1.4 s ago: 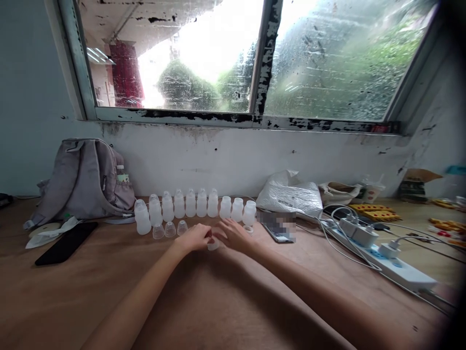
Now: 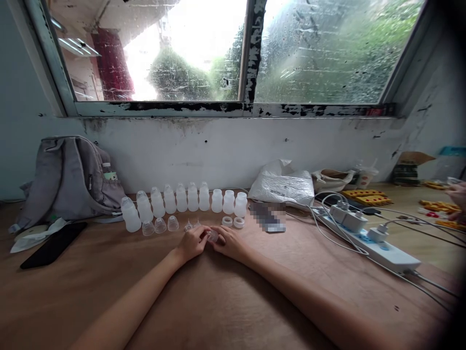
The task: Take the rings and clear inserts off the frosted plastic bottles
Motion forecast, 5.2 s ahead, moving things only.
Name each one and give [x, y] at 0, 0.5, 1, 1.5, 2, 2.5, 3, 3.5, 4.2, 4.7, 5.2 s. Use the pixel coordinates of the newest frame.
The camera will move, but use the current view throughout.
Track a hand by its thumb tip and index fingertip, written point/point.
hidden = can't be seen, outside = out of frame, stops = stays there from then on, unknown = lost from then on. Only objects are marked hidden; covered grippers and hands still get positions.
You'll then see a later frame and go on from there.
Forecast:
white screw ring: [213, 237] [224, 236] [216, 218] [221, 222] stops
clear nipple insert: [212, 234] [214, 236] [199, 227] [207, 225] stops
frosted plastic bottle: [204, 198] [204, 198] [204, 198] [204, 198] [204, 198] [204, 199] [204, 197] [208, 254] [228, 237] [232, 235] [235, 236]
clear dome cap: [204, 186] [204, 186] [204, 186] [204, 186] [204, 186] [203, 185] [189, 183] [188, 252] [169, 248] [141, 243] [143, 239]
white screw ring: [204, 190] [204, 190] [204, 190] [204, 190] [204, 190] [199, 189] [194, 187] [193, 252] [215, 235] [218, 230] [221, 230]
clear nipple insert: hidden hidden hidden hidden hidden hidden hidden hidden [205, 234] [211, 228] [213, 228]
left hand: [207, 236]/[212, 232] [208, 232]/[211, 230] [203, 226]/[204, 221] [211, 227]/[211, 223] [210, 227]/[211, 222] [206, 186]/[205, 179] [203, 189]/[197, 183] [192, 258]/[196, 241] [179, 255]/[171, 243] [148, 244]/[143, 238] [147, 243]/[142, 227]
right hand: [214, 243]/[210, 229] [215, 240]/[211, 230] [218, 222]/[216, 213] [221, 226]/[223, 222] [222, 226]/[225, 221] [223, 223]/[222, 217] [218, 221]/[222, 206] [214, 265]/[206, 242] [236, 245]/[226, 229] [235, 241]/[230, 225] [236, 242]/[231, 227]

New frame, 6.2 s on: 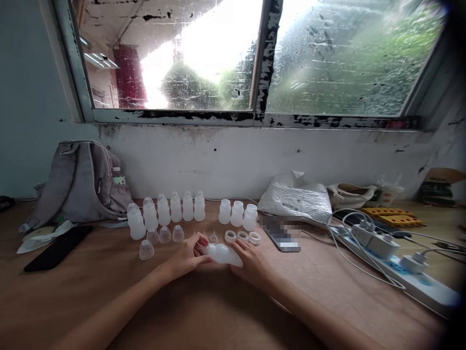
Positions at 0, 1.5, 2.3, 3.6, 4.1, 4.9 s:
frosted plastic bottle: [226, 255] [231, 247] [211, 211] stops
white screw ring: [212, 251] [197, 268] [200, 264] [212, 266] [226, 251] [230, 249]
clear nipple insert: [205, 250] [196, 265] [198, 260] [209, 264] [192, 249] [191, 248]
left hand: [212, 255]/[209, 245] [198, 246]/[197, 251] [205, 261]/[205, 257] [205, 262]/[209, 261] [196, 254]/[196, 248] [195, 250]/[191, 248]
right hand: [235, 263]/[225, 245] [231, 240]/[230, 226] [209, 205]/[214, 200] [211, 274]/[209, 263] [226, 258]/[222, 246] [231, 254]/[232, 243]

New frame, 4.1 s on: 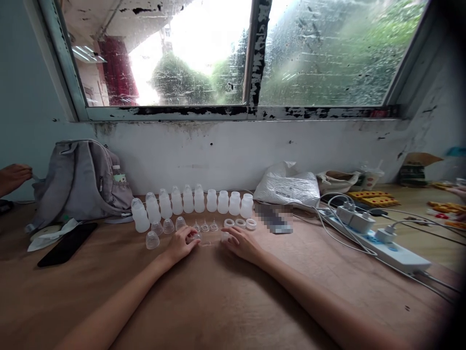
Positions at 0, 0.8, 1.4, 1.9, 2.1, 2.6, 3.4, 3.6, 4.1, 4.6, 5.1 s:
frosted plastic bottle: [199, 200] [199, 200] [199, 200] [200, 201] [200, 201] [217, 240] [237, 235] [235, 237] [233, 238] stops
clear dome cap: [198, 188] [198, 188] [198, 188] [198, 188] [198, 188] [187, 229] [170, 251] [170, 238] [173, 241] [165, 236] [166, 236]
white screw ring: [199, 192] [199, 192] [199, 192] [198, 205] [198, 211] [196, 231] [219, 236] [217, 238] [214, 239] stops
left hand: [199, 240]/[199, 235] [198, 238]/[194, 236] [198, 235]/[195, 230] [202, 189]/[201, 183] [202, 188]/[200, 186] [186, 225]/[190, 223] [176, 252]/[172, 252] [173, 246]/[168, 233] [171, 246]/[175, 233] [164, 236]/[166, 229] [165, 237]/[168, 224]
right hand: [227, 242]/[222, 232] [231, 238]/[231, 229] [231, 235]/[234, 229] [230, 234]/[232, 225] [231, 234]/[232, 225] [221, 248]/[222, 226] [237, 230]/[237, 240] [238, 231]/[238, 240] [233, 233]/[234, 237] stops

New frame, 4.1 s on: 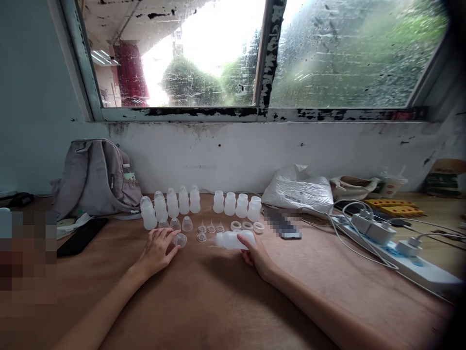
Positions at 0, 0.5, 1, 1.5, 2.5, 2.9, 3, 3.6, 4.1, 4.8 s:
frosted plastic bottle: [240, 240] [237, 240] [238, 241] [235, 247] [227, 253] [237, 245] [239, 244] [238, 248] [235, 267] [241, 237]
clear dome cap: [180, 240] [172, 235] stops
white screw ring: [220, 240] [220, 241] [219, 241] [217, 248] [206, 254] [219, 244] [221, 244] [222, 247] [222, 264] [230, 235]
clear nipple insert: [212, 241] [212, 242] [213, 242] [211, 249] [198, 256] hidden hidden hidden hidden [228, 234]
left hand: [177, 245]/[182, 232] [171, 234]/[173, 228] [172, 235]/[175, 222] [193, 262]/[197, 242] [207, 259]/[204, 252] [219, 244]/[217, 243] [220, 243]/[218, 244] [226, 258]/[222, 247] [214, 293]/[218, 283] [214, 233]/[215, 245]
right hand: [240, 236]/[241, 239] [239, 237]/[240, 238] [238, 238]/[240, 239] [234, 242]/[237, 243] [228, 251]/[229, 249] [240, 238]/[240, 247] [241, 237]/[242, 248] [235, 251]/[242, 241] [240, 278]/[232, 256] [249, 229]/[242, 227]

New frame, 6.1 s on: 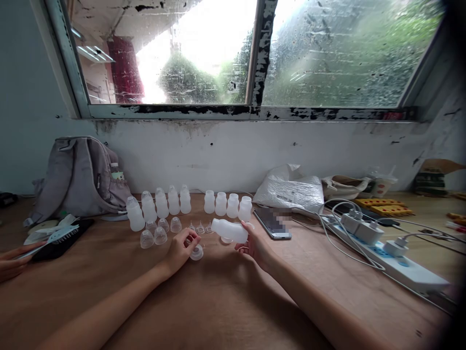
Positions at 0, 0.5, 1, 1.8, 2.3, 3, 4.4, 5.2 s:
frosted plastic bottle: [230, 230] [224, 230] [206, 207] [199, 201] stops
white screw ring: [197, 253] [197, 253] [197, 253] [197, 253] [211, 252] [215, 258] [241, 241] [240, 237]
clear nipple insert: [197, 250] [197, 250] [197, 250] [197, 250] [210, 249] [212, 256] [201, 237] [200, 235]
left hand: [199, 237]/[197, 241] [206, 226]/[206, 219] [203, 199]/[203, 200] [198, 197]/[200, 194] [212, 250]/[211, 242] [206, 253]/[212, 252] [202, 239]/[204, 233] [203, 239]/[203, 232]
right hand: [242, 222]/[237, 229] [235, 232]/[232, 229] [236, 231]/[234, 225] [234, 235]/[232, 231] [222, 250]/[219, 245] [212, 265]/[211, 248] [241, 247]/[240, 236] [241, 241]/[242, 234]

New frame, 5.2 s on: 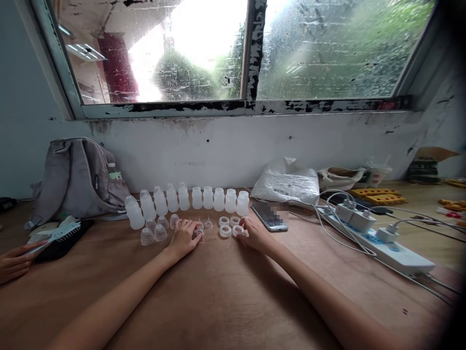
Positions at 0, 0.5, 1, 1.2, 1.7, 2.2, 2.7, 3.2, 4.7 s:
frosted plastic bottle: [183, 198] [183, 198] [183, 198] [183, 199] [184, 201] [217, 237] [214, 243] [213, 241] [227, 233]
clear dome cap: [182, 186] [182, 186] [182, 186] [182, 185] [180, 186] [191, 244] [189, 257] [186, 256] [171, 230]
left hand: [202, 234]/[202, 227] [202, 234]/[200, 230] [192, 211]/[192, 206] [184, 190]/[183, 185] [185, 186]/[181, 179] [199, 252]/[196, 237] [194, 242]/[198, 255] [190, 238]/[199, 263] [171, 233]/[175, 224]
right hand: [239, 235]/[240, 227] [238, 235]/[240, 229] [237, 232]/[239, 224] [237, 228]/[239, 223] [237, 225]/[238, 221] [221, 237]/[223, 228] [218, 240]/[221, 233] [219, 248]/[220, 229] [229, 224]/[233, 228]

